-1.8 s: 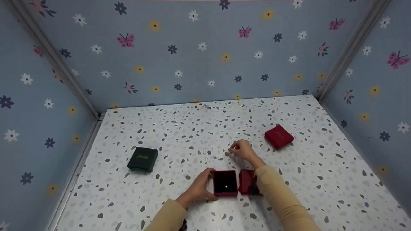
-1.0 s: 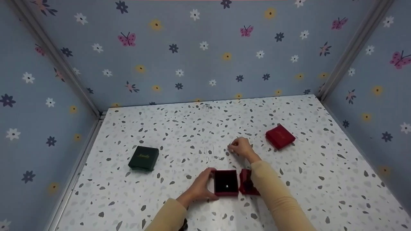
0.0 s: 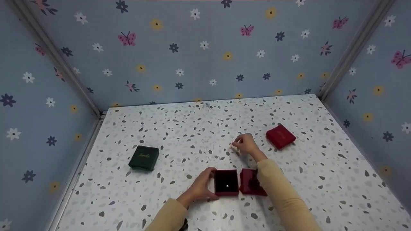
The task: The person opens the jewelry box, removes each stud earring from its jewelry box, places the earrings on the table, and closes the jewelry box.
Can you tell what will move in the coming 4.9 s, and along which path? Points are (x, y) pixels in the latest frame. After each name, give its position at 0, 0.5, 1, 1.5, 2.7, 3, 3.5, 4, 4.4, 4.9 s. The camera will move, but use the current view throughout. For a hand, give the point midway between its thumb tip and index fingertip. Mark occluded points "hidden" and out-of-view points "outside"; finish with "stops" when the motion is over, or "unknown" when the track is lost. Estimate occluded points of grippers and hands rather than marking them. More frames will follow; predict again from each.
right hand: (229, 141) (227, 141) (225, 145) (224, 151) (221, 175) (221, 178) (221, 181) stops

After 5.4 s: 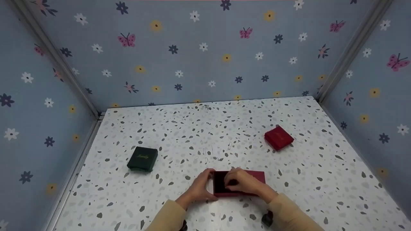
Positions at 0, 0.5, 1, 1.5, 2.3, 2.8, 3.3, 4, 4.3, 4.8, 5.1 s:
small stud earring: (225, 187) (226, 187) (226, 187) (224, 183) (225, 170) (227, 163) (228, 159) stops
right hand: (221, 184) (221, 184) (221, 183) (221, 180) (221, 167) (222, 159) (223, 155) (225, 154) stops

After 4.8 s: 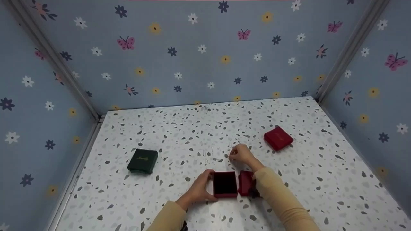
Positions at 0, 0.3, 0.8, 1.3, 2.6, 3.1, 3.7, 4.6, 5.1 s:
right hand: (225, 154) (226, 153) (229, 155) (233, 159) (238, 171) (239, 176) stops

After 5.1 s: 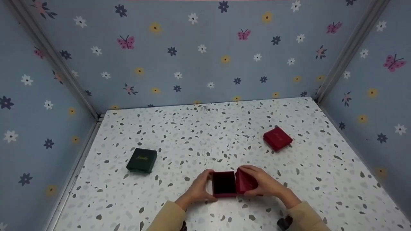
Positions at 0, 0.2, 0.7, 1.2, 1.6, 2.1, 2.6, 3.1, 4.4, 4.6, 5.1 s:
red jewelry box lid with gold lettering: (247, 182) (246, 182) (243, 181) (236, 182) (230, 182) (225, 182) (222, 183) stops
right hand: (237, 177) (236, 177) (232, 177) (225, 178) (219, 178) (215, 178) (212, 178) (211, 178) stops

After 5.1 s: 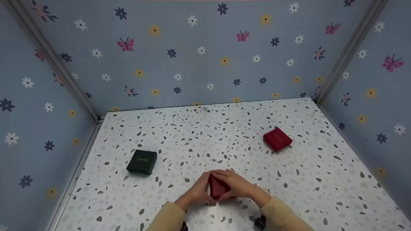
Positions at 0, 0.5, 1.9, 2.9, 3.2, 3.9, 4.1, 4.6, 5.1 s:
red jewelry box base with black insert: (220, 189) (220, 189) (220, 189) (220, 189) (220, 189) (223, 191) (221, 190) (208, 187) (196, 184)
red jewelry box lid with gold lettering: (220, 186) (221, 186) (226, 184) (226, 184) (226, 184) (223, 185) (220, 184) (208, 180) (194, 178)
left hand: (212, 183) (212, 183) (223, 182) (222, 181) (222, 181) (218, 182) (215, 181) (203, 177) (188, 176)
right hand: (210, 182) (211, 183) (239, 152) (261, 132) (264, 131) (269, 133) stops

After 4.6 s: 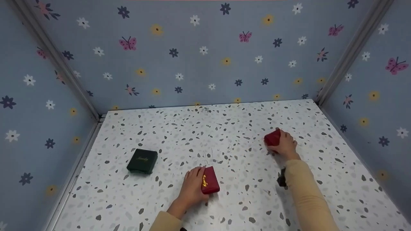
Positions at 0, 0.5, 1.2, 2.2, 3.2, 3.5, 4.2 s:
red jewelry box base with black insert: (210, 189) (196, 187) (180, 190) (157, 197) (148, 199) stops
red jewelry box lid with gold lettering: (208, 180) (194, 178) (177, 182) (155, 190) (145, 193) stops
closed red jewelry box: (275, 138) (275, 139) (275, 139) (273, 139) (261, 154) (254, 159) (241, 171)
left hand: (203, 177) (188, 176) (173, 179) (150, 188) (139, 192) stops
right hand: (270, 135) (270, 136) (271, 137) (269, 135) (255, 152) (248, 157) (235, 169)

